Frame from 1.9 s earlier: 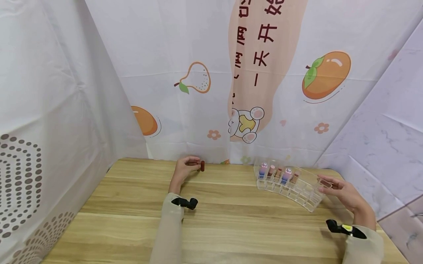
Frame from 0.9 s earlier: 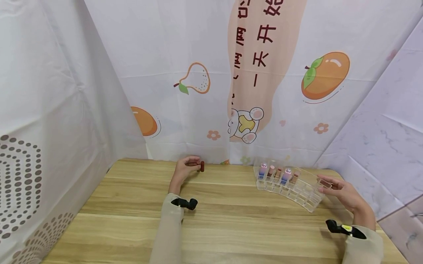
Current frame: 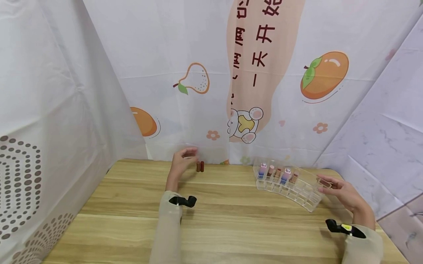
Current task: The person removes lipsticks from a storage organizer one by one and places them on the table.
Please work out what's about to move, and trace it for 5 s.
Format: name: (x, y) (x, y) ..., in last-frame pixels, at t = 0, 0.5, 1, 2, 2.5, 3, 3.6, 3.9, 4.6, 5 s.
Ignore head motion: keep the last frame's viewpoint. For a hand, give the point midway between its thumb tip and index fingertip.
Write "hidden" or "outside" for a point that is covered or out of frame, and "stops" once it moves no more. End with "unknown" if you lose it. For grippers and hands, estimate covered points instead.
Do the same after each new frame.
left hand: (195, 154) (207, 149) (230, 145) (255, 158) (259, 166) (262, 167) stops

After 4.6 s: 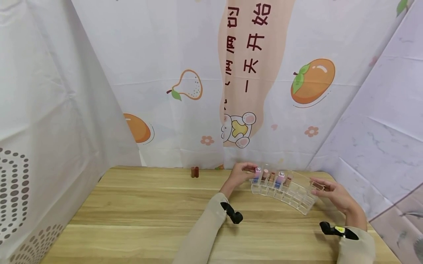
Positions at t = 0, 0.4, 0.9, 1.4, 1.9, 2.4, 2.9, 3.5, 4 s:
pink and blue gradient lipstick: (257, 176) (256, 176) (256, 175) (257, 175) (257, 174) (256, 172) (253, 171) (243, 171) (231, 167)
left hand: (258, 173) (258, 173) (256, 173) (257, 173) (258, 172) (257, 170) (254, 169) (243, 168) (231, 164)

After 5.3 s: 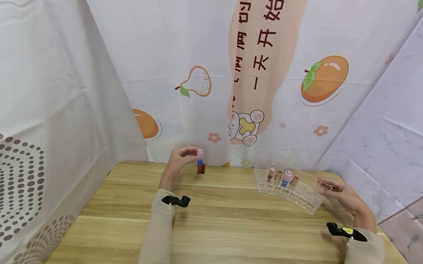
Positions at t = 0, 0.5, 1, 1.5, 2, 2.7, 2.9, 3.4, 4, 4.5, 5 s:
pink and blue gradient lipstick: (200, 158) (194, 159) (193, 162) (194, 164) stops
left hand: (197, 155) (191, 156) (190, 159) (192, 162) stops

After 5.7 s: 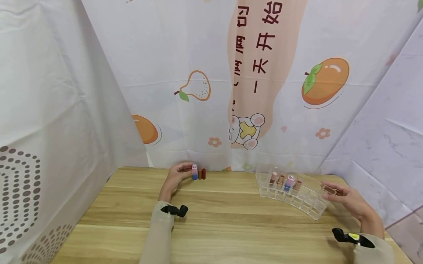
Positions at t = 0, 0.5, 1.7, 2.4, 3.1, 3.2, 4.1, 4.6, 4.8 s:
left hand: (192, 169) (192, 169) (194, 151) (218, 146) (241, 148) (245, 150) (266, 168) (275, 172) (275, 174)

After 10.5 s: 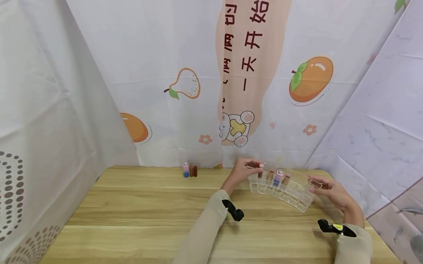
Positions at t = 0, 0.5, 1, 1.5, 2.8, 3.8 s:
slim lip gloss with pale pink cap: (260, 171) (254, 174) (242, 171) (228, 169) (192, 161) (178, 166)
left hand: (263, 169) (257, 172) (245, 169) (229, 166) (191, 157) (176, 163)

